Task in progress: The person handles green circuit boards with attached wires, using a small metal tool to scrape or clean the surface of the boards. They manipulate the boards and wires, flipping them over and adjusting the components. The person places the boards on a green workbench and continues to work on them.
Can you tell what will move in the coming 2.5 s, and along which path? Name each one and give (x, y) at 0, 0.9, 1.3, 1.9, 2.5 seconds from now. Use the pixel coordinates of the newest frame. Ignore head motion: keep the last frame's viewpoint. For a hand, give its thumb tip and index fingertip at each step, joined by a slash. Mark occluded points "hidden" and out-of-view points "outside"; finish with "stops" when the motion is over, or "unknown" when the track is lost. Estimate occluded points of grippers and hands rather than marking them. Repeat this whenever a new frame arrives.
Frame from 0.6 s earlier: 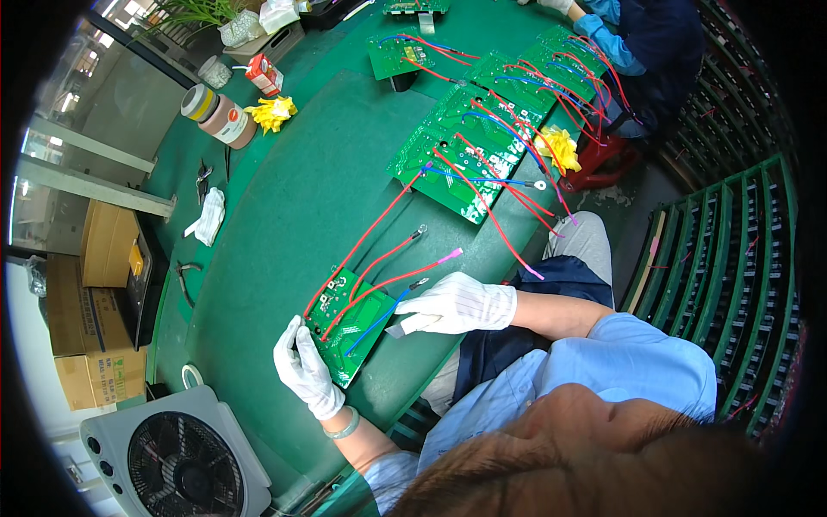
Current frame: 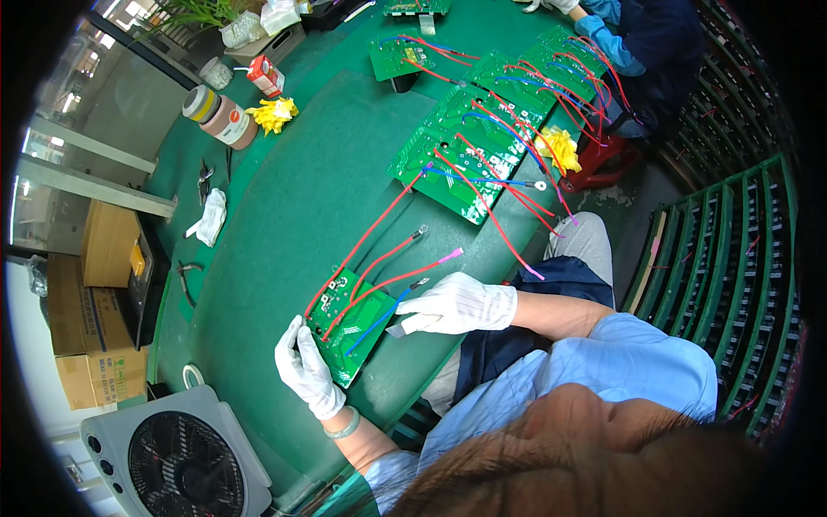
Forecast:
left hand: (303, 331)/(296, 325) (271, 339)/(277, 322) (273, 339)/(279, 322) (275, 339)/(279, 323) (266, 335)/(267, 318)

